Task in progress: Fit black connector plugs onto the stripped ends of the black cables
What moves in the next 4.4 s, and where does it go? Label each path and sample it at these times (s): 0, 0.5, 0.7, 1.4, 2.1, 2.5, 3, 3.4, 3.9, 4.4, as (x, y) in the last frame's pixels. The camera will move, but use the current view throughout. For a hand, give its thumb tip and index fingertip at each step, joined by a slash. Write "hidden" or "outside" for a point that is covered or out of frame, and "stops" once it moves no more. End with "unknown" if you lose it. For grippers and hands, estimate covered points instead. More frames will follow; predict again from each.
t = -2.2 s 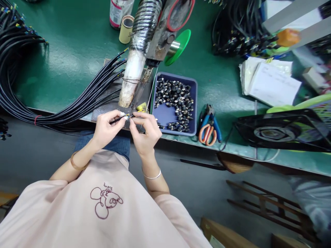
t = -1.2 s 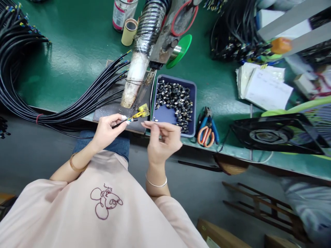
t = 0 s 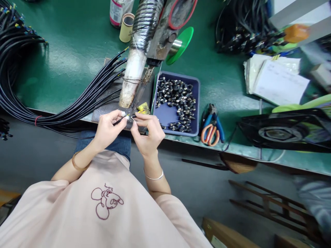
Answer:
black cable with stripped end: (118, 121) (118, 121) (117, 123) (115, 128) (115, 126) (117, 123) (117, 123) (117, 123) (116, 126) (95, 148)
black connector plug: (133, 117) (133, 117) (131, 119) (130, 125) (131, 120) (132, 116) (133, 116) (132, 117) (132, 121) (129, 161)
left hand: (127, 119)/(124, 121) (128, 119)/(124, 122) (127, 121)/(123, 123) (125, 126)/(126, 129) (124, 122)/(126, 126) (125, 119)/(127, 122) (125, 120)/(128, 121) (125, 120)/(128, 121) (125, 124)/(126, 127) (122, 160)/(120, 165)
right hand: (134, 121)/(134, 127) (133, 121)/(130, 125) (132, 124)/(130, 129) (133, 123)/(132, 129) (135, 124)/(135, 126) (133, 122)/(133, 126) (133, 120)/(131, 123) (133, 123)/(132, 126) (135, 126)/(134, 129) (134, 116)/(131, 115)

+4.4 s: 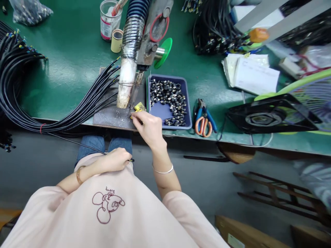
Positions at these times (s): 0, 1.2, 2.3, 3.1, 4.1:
black cable with stripped end: (98, 151) (65, 146) (118, 123) (117, 125) (113, 132)
black connector plug: (132, 160) (98, 133) (131, 117) (131, 118) (127, 130)
left hand: (126, 160)/(125, 164) (97, 135)/(97, 133) (125, 120)/(128, 119) (124, 122)/(128, 120) (127, 132)/(125, 131)
right hand: (133, 116)/(130, 115) (133, 122)/(140, 131) (133, 121)/(134, 125) (133, 124)/(132, 128) (128, 128)/(127, 122)

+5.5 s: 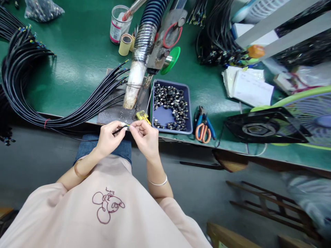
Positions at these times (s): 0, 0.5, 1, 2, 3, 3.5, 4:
black cable with stripped end: (118, 130) (118, 125) (122, 123) (123, 120) (122, 119) (123, 121) (121, 140)
black connector plug: (130, 127) (133, 123) (135, 120) (136, 119) (135, 117) (136, 119) (135, 148)
solder wire: (150, 98) (153, 100) (153, 95) (153, 93) (150, 94) (154, 93) (180, 101)
left hand: (126, 128)/(125, 130) (131, 125)/(127, 127) (135, 123)/(129, 124) (136, 120)/(129, 122) (135, 120)/(131, 121) (135, 122)/(130, 124) (130, 143)/(130, 144)
right hand: (130, 126)/(129, 129) (153, 125)/(154, 121) (136, 125)/(135, 129) (136, 124)/(135, 128) (137, 121)/(134, 124) (136, 123)/(135, 128) (205, 141)/(209, 138)

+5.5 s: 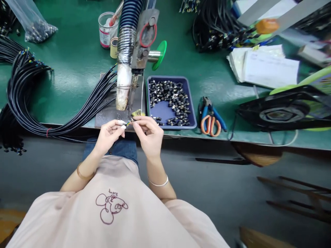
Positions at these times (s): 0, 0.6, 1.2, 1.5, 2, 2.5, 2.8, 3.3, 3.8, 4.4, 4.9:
left hand: (130, 126)/(125, 127) (133, 126)/(128, 131) (128, 129)/(127, 128) (128, 128)/(127, 129) (129, 130)/(127, 134) (130, 131)/(127, 136) (128, 130)/(125, 133) (129, 127)/(129, 126) (130, 123)/(130, 125) (129, 120)/(129, 124) (130, 119)/(129, 124)
right hand: (134, 123)/(132, 125) (131, 126)/(131, 129) (136, 128)/(134, 129) (134, 128)/(133, 131) (130, 128)/(129, 128) (130, 129)/(130, 131) (128, 129)/(127, 131) (135, 127)/(134, 130) (133, 124)/(133, 129) stops

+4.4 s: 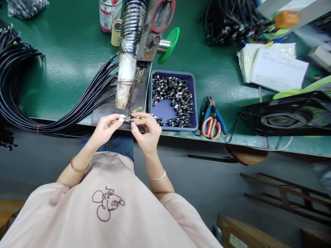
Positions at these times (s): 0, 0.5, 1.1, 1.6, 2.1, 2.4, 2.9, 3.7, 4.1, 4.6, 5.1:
left hand: (129, 120)/(128, 123) (129, 120)/(127, 123) (128, 121)/(126, 125) (129, 120)/(126, 125) (128, 119)/(126, 124) (128, 120)/(126, 125) (127, 122)/(122, 129) (126, 119)/(125, 122) stops

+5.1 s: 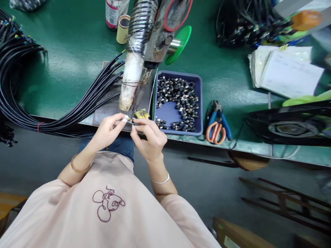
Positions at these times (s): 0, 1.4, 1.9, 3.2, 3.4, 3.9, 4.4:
black cable with stripped end: (116, 124) (115, 126) (115, 123) (119, 137) (113, 135) stops
black connector plug: (133, 121) (133, 122) (134, 120) (139, 133) (132, 133) (126, 134) (122, 135)
solder wire: (153, 92) (153, 94) (151, 91) (152, 100) (149, 100) (149, 106) (147, 108)
left hand: (127, 120)/(127, 124) (125, 125)/(129, 123) (126, 122)/(129, 120) (129, 135)/(130, 138) (128, 134)/(122, 141) (126, 139)/(122, 138) (126, 139)/(121, 143)
right hand: (134, 127)/(131, 131) (134, 128)/(133, 131) (134, 124)/(133, 126) (141, 127)/(139, 134) (133, 131)/(132, 134) (129, 139)/(123, 134) (123, 139)/(119, 135)

